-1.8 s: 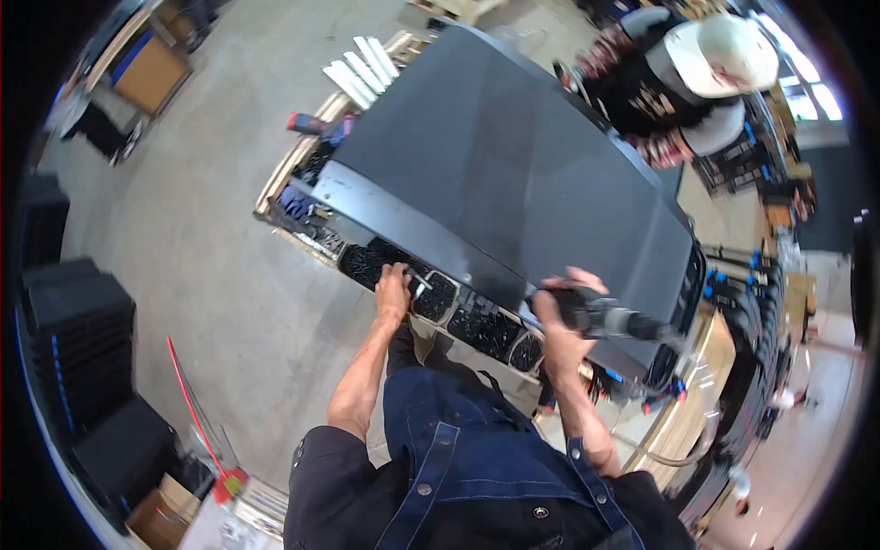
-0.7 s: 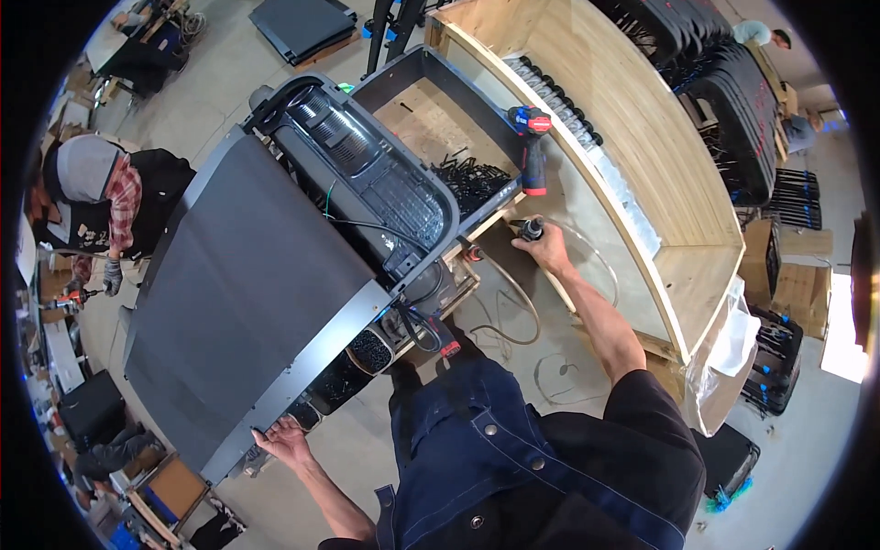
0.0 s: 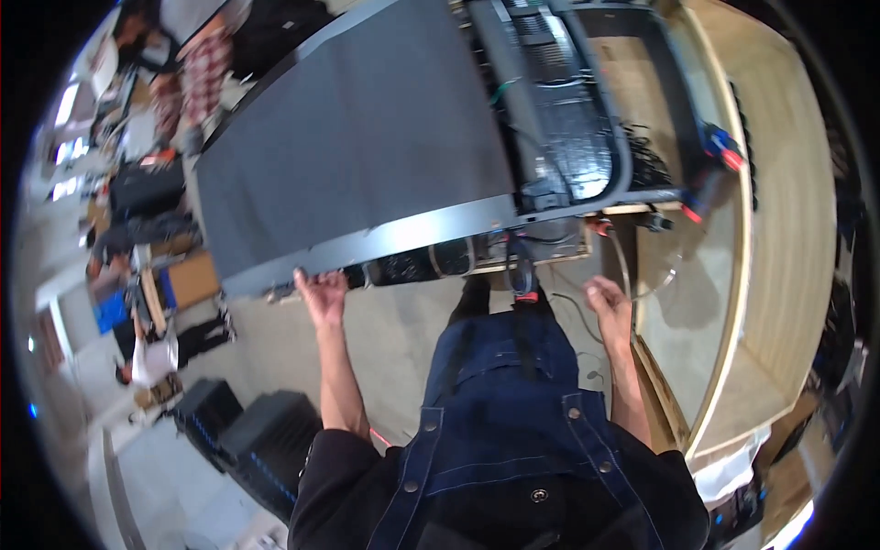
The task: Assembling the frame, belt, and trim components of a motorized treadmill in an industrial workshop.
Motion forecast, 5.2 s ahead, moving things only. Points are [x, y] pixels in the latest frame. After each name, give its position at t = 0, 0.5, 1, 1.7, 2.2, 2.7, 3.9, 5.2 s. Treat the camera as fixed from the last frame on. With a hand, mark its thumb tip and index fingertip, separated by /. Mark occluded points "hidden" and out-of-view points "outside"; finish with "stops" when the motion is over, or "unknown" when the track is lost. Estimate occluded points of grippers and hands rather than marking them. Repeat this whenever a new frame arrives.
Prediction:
orange pneumatic screwdriver: [600, 225] [622, 233] [625, 284] [603, 341] [576, 358] [524, 354] [597, 303] [543, 226]
handful of small black screws: hidden hidden hidden [420, 260] [408, 264] [395, 285] [505, 262] [447, 278]
left hand: [295, 270]/[314, 276] [417, 273]/[404, 265] [422, 262]/[420, 259] [431, 262]/[423, 257] [405, 269]/[410, 255] [388, 286]/[403, 272] [501, 234]/[509, 244] [436, 273]/[450, 273]
right hand: [593, 287]/[595, 278] [596, 240]/[610, 228] [617, 286]/[630, 277] [602, 351]/[616, 336] [571, 373]/[590, 349] [525, 364]/[534, 329] [541, 298]/[593, 251] [459, 251]/[471, 187]

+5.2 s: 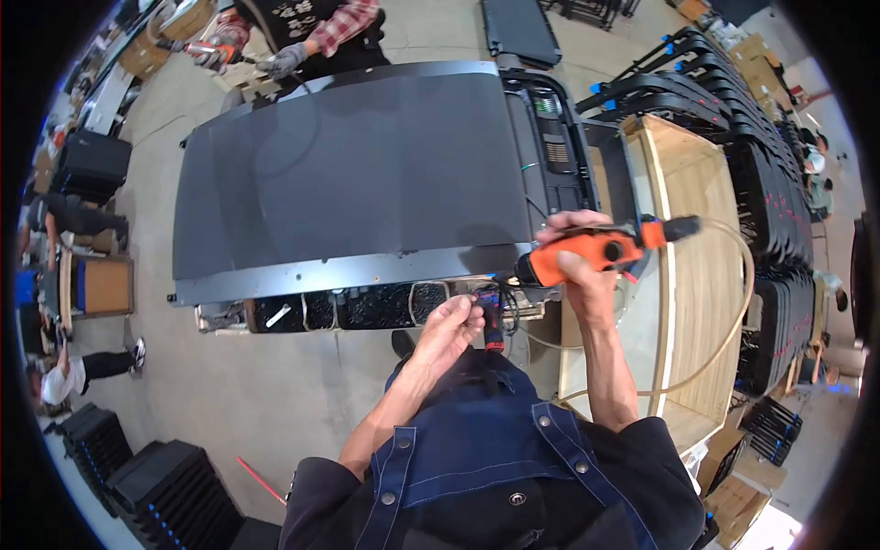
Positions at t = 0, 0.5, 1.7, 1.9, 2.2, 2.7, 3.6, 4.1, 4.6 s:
orange pneumatic screwdriver: [591, 253] [556, 291] [377, 258] [391, 261] [387, 273] [265, 292] [222, 282] [242, 265] [305, 276]
handful of small black screws: [470, 307] [441, 316] [362, 319] [349, 309] [338, 310] [291, 308] [280, 328] [281, 330] [293, 348]
left hand: [463, 301]/[472, 304] [429, 302]/[439, 308] [355, 311]/[372, 312] [337, 303]/[355, 303] [319, 300]/[337, 298] [275, 289]/[289, 294] [276, 334]/[283, 319] [273, 337]/[282, 323] [286, 351]/[294, 339]
right hand: [555, 256]/[566, 218] [539, 287]/[554, 251] [350, 272]/[351, 235] [366, 268]/[383, 219] [371, 275]/[389, 228] [249, 302]/[255, 263] [219, 295]/[207, 274] [232, 282]/[230, 246] [284, 287]/[292, 257]

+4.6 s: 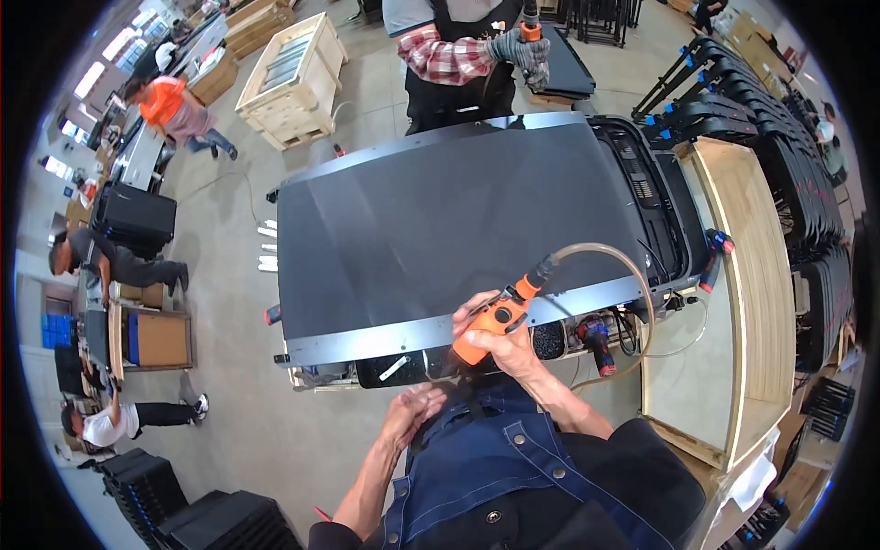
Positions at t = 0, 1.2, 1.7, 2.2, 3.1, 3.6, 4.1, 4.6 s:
orange pneumatic screwdriver: [492, 323] [402, 352] [419, 370] [371, 360] [278, 368] [244, 338] [252, 337] [408, 364]
handful of small black screws: [432, 395] hidden hidden [335, 351] [330, 361] hidden hidden hidden
left hand: [427, 398]/[430, 386] [335, 338]/[331, 308] [339, 330]/[331, 322] [328, 348]/[339, 346] [320, 355]/[328, 354] [231, 350]/[226, 331] [243, 345]/[239, 344] [317, 323]/[326, 314]
right hand: [470, 335]/[475, 306] [387, 360]/[395, 328] [401, 372]/[416, 341] [363, 361]/[374, 322] [276, 374]/[271, 344] [260, 354]/[253, 330] [266, 359]/[261, 336] [389, 373]/[408, 343]

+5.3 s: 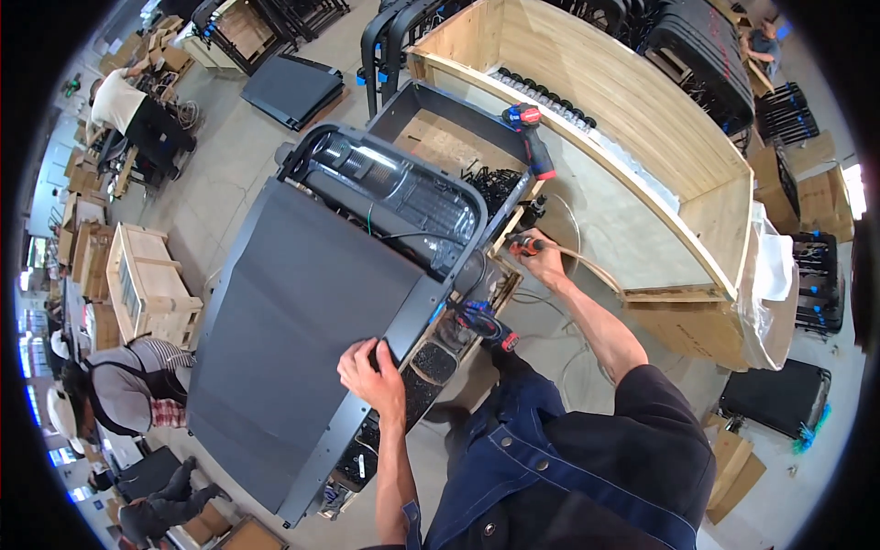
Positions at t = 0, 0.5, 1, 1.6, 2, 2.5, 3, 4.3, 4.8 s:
orange pneumatic screwdriver: [527, 245] [504, 251] hidden hidden hidden hidden hidden hidden hidden
steel roller with black pulley: hidden hidden hidden [626, 226] [622, 170] [573, 112] [509, 221] [497, 230] [471, 246]
black rubber drive belt loop: hidden hidden hidden hidden hidden hidden [440, 178] [490, 204] [460, 210]
left hand: [379, 352]/[370, 348] [372, 350]/[367, 349] [566, 179]/[560, 175] [619, 148]/[614, 144] [618, 145]/[613, 144] [615, 127]/[625, 94] [520, 217]/[521, 220] [502, 218]/[463, 225] [447, 230]/[431, 228]
right hand: [512, 254]/[515, 241] [509, 296]/[506, 278] [603, 153]/[600, 155] [606, 248]/[612, 251] [621, 162]/[616, 163] [674, 108]/[632, 134] [444, 168]/[445, 173] [502, 198]/[482, 198] [480, 220]/[465, 195]

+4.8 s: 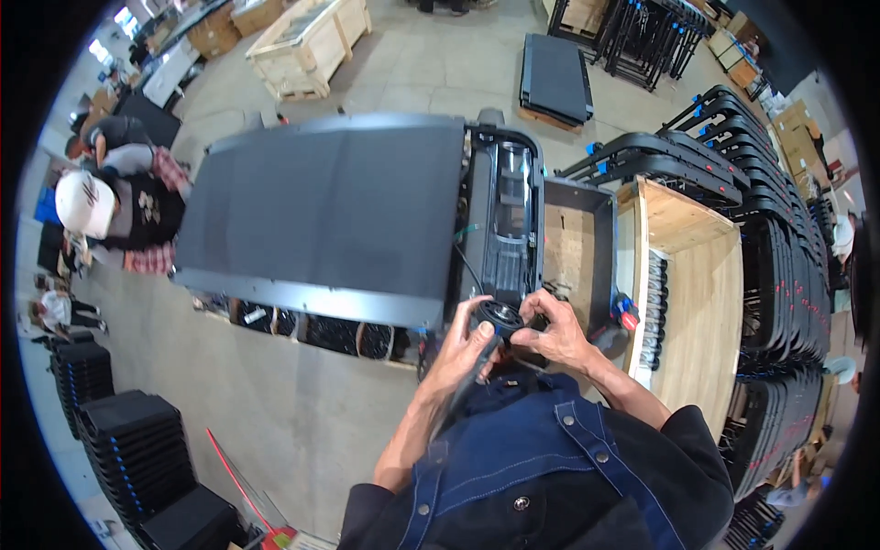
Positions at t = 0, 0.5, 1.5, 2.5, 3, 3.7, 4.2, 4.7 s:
steel roller with black pulley: [485, 344] [422, 142] hidden [475, 222] [483, 234] hidden hidden hidden
black rubber drive belt loop: [512, 319] [528, 141] hidden hidden hidden hidden hidden hidden
long black bolt: hidden hidden hidden hidden hidden [563, 289] [535, 310] [538, 325]
left hand: [488, 322]/[487, 301] [502, 140]/[492, 132] [405, 327]/[400, 323] [464, 337]/[456, 340] [468, 343]/[458, 345] [452, 324]/[454, 337] [453, 319]/[453, 332] [460, 322]/[480, 313]
right hand: [510, 340]/[527, 316] [513, 130]/[519, 140] [410, 115]/[419, 122] [492, 129]/[501, 143] [496, 127]/[505, 142] [539, 295]/[541, 298] [528, 315]/[534, 309] [548, 327]/[546, 328]

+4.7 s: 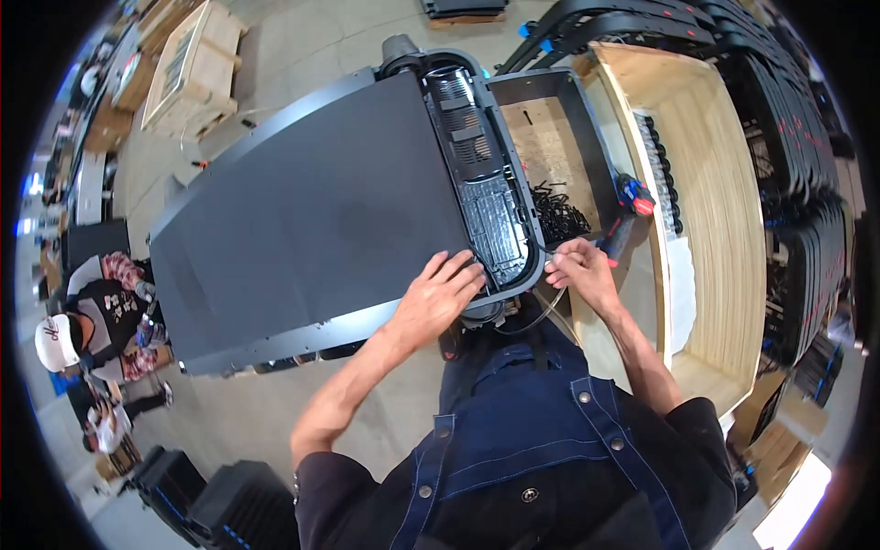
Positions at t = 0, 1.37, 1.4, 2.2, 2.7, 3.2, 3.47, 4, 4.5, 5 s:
long black bolt: [547, 253] hidden hidden [477, 300] [480, 301] [481, 303] [480, 304] [476, 308] [473, 307] hidden
blue and red cordless drill with long bit: [630, 203] [637, 217] [637, 217] [606, 314] [607, 307] [610, 292] [609, 294] [608, 277] [599, 265] [648, 227]
left hand: [461, 295]/[478, 276] [460, 309]/[457, 304] [462, 309]/[459, 302] [461, 314]/[460, 305] [463, 314]/[463, 306] [461, 313]/[461, 305] [460, 313]/[460, 305] [452, 319]/[467, 298] [375, 281]/[348, 259] [353, 302]/[330, 286]
right hand: [559, 253]/[557, 253] [613, 239]/[628, 234] [617, 233]/[632, 230] [589, 346]/[589, 316] [591, 339]/[588, 313] [601, 324]/[597, 309] [598, 322]/[594, 309] [602, 310]/[595, 295] [598, 298]/[590, 279] [627, 239]/[634, 228]

